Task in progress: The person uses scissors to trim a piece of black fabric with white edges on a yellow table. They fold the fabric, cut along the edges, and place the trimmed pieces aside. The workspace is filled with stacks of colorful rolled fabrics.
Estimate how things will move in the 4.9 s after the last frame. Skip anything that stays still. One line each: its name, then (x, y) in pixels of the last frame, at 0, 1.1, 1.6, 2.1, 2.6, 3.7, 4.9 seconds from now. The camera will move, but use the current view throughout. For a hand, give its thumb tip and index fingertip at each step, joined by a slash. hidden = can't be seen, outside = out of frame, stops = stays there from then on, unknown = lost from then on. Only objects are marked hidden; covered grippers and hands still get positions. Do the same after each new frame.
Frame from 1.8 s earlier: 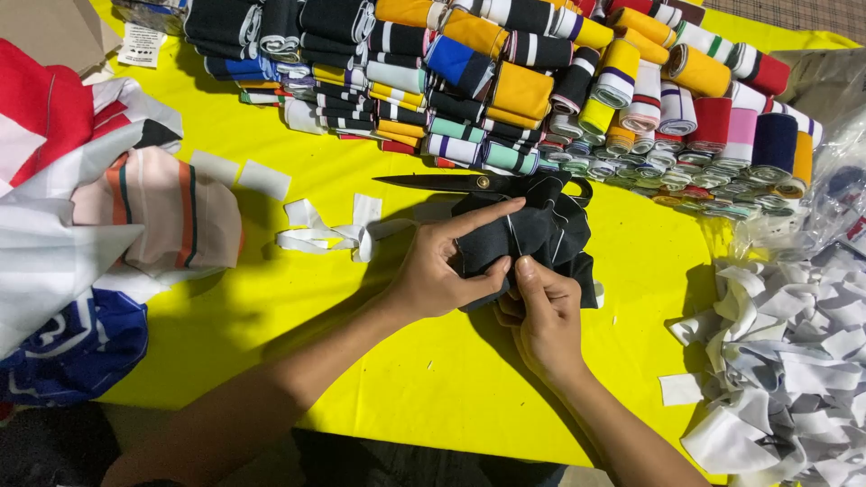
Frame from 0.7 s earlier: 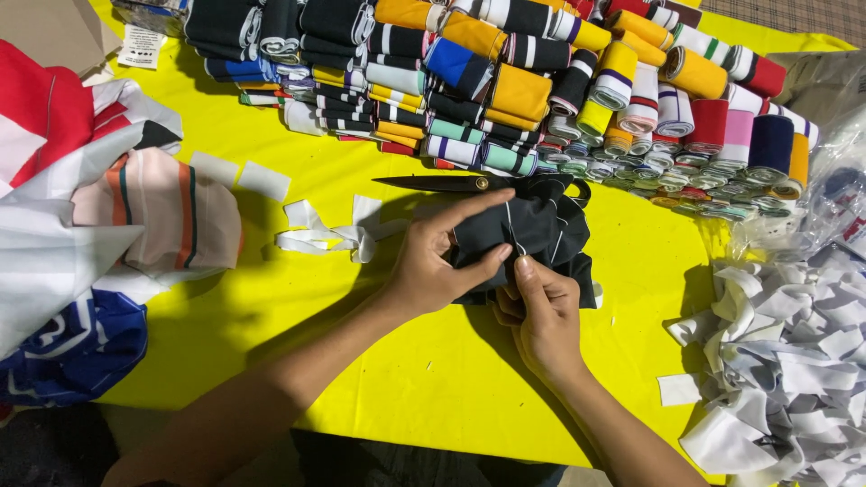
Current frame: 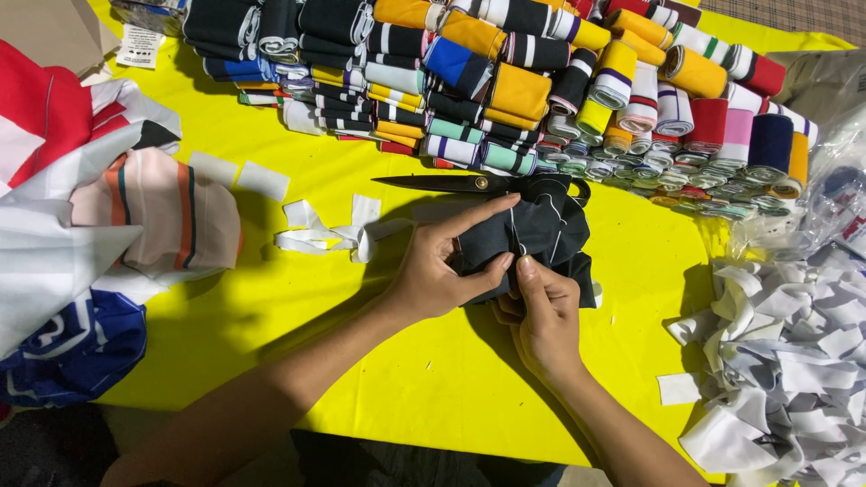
left hand: (512, 262)/(517, 198) (508, 263)/(522, 205) (511, 255)/(504, 168) (509, 271)/(518, 188) (506, 267)/(513, 184) (506, 278)/(520, 191) (508, 283)/(521, 191)

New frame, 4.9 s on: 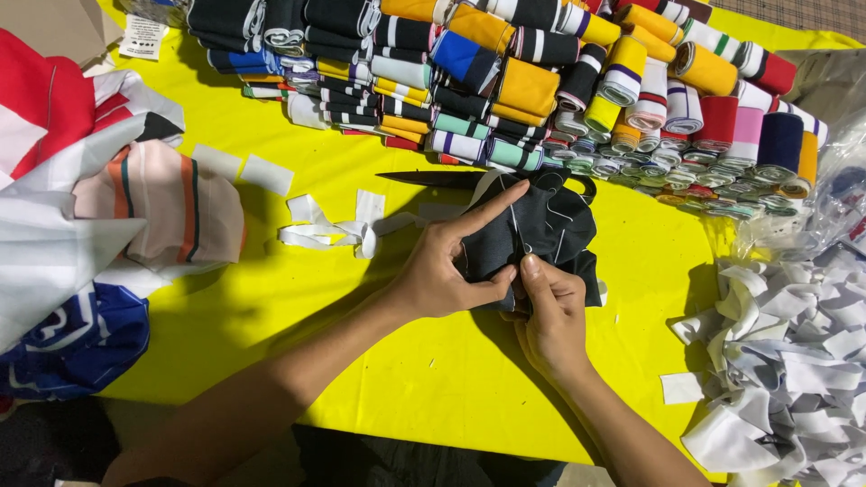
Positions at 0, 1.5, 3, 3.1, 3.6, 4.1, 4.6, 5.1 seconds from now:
left hand: (512, 279)/(527, 187) (511, 286)/(537, 199) (513, 260)/(515, 190) (514, 260)/(517, 190) (519, 265)/(524, 190) (520, 271)/(527, 194) (519, 276)/(531, 196) (518, 284)/(532, 198)
right hand: (531, 260)/(499, 286) (536, 267)/(502, 283) (532, 258)/(501, 281) (531, 258)/(500, 280) (531, 259)/(500, 272) (534, 257)/(504, 271) stops

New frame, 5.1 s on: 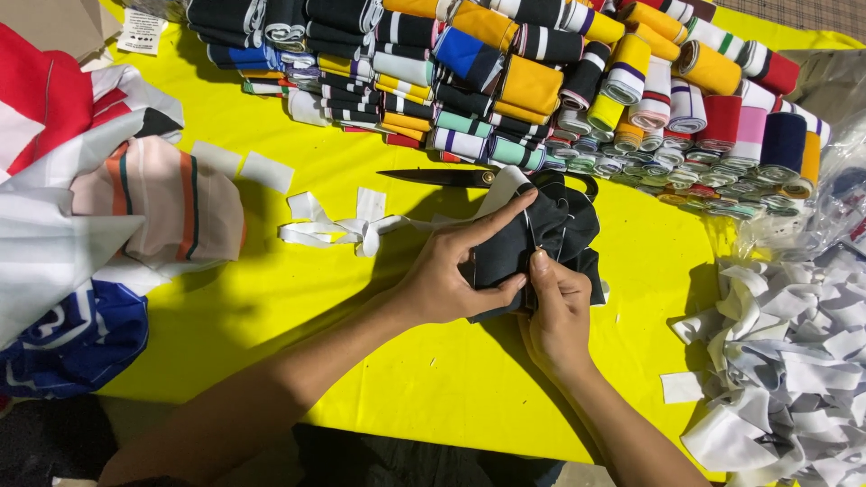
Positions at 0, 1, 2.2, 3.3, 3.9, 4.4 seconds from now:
left hand: (521, 284)/(536, 198) (516, 250)/(521, 189) (514, 263)/(524, 199) (514, 271)/(529, 205) (511, 243)/(518, 182) (515, 250)/(513, 169)
right hand: (543, 261)/(508, 270) (531, 256)/(517, 300) (534, 257)/(508, 288) (537, 258)/(504, 266) (531, 254)/(510, 291) (530, 258)/(502, 286)

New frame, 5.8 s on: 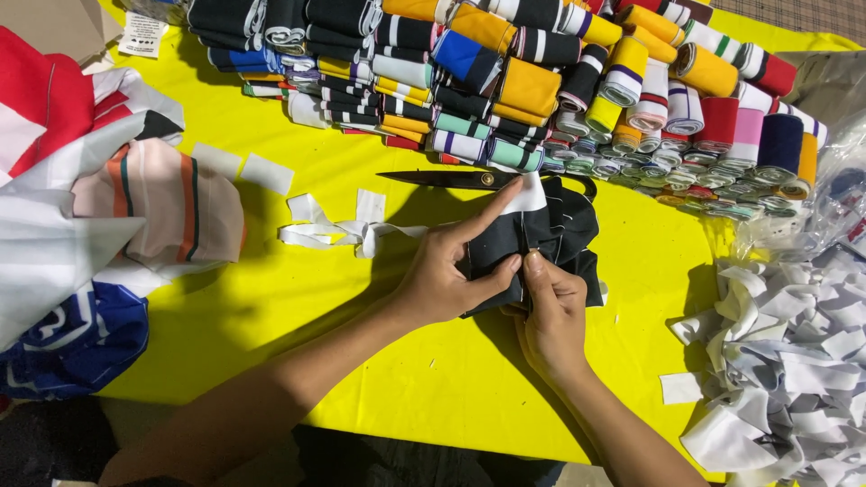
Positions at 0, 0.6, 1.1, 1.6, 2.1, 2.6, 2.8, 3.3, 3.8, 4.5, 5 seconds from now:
small red and green thread snips: (529, 250) (531, 250) (533, 249) (536, 249) (536, 248) (538, 248) (539, 248) (540, 247) (536, 261) (554, 228) (578, 235)
left hand: (519, 265)/(518, 185) (519, 267)/(522, 184) (521, 268)/(522, 186) (520, 269)/(525, 187) (523, 272)/(530, 190) (525, 276)/(533, 192) (525, 277)/(534, 193) (527, 280)/(537, 197) (498, 219)/(509, 173) (493, 227)/(514, 208) (502, 246)/(511, 218)
right hand: (536, 259)/(505, 265) (539, 260)/(506, 264) (540, 265)/(509, 271) (543, 270)/(514, 268) (540, 264)/(511, 260) (545, 265)/(514, 265) (542, 263)/(511, 264) (543, 263)/(512, 262) (548, 234)/(505, 259) (519, 234)/(514, 232) (529, 235)/(540, 233)

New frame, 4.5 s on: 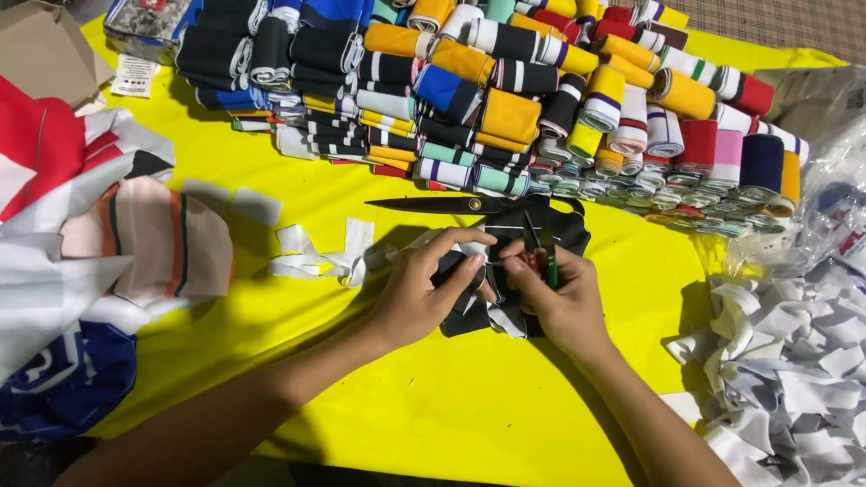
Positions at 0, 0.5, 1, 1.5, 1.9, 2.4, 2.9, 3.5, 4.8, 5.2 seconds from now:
small red and green thread snips: (541, 254) (567, 259) (570, 259) (576, 262) (574, 265) (576, 260) (571, 262) (522, 273) stops
left hand: (478, 258)/(499, 237) (489, 276)/(497, 247) (483, 266)/(490, 237) (489, 274)/(507, 222) (495, 284)/(506, 235) (485, 288)/(484, 253) (494, 290)/(511, 270) (475, 275)/(487, 229) (481, 295)/(502, 248) (481, 291)/(500, 244)
right hand: (507, 261)/(502, 259) (517, 261)/(529, 258) (518, 263)/(528, 263) (524, 264)/(535, 265) (523, 269)/(536, 270) (526, 262)/(538, 265) (521, 266)/(531, 266) (537, 265)/(498, 256) (534, 282)/(505, 272) (532, 281)/(504, 268)

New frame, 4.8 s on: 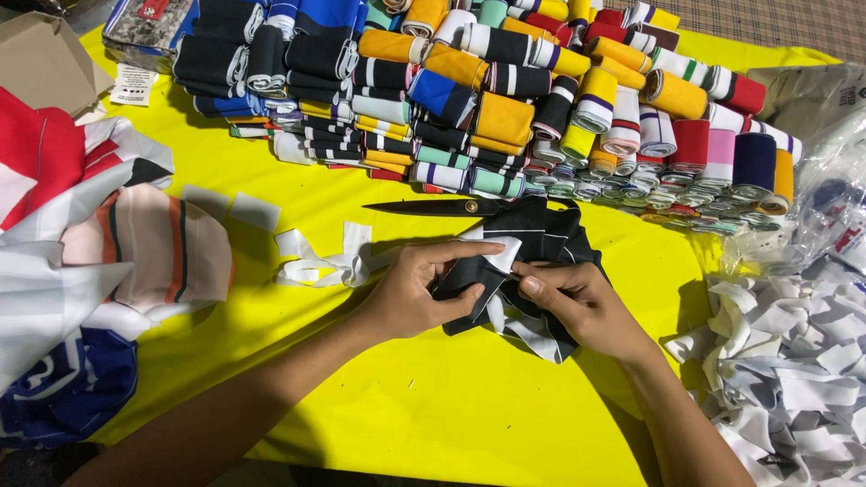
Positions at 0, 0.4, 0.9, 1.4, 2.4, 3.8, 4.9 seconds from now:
right hand: (534, 284)/(504, 274) (531, 283)/(504, 270) (531, 281)/(504, 266) (524, 281)/(497, 265) (520, 282)/(493, 266) stops

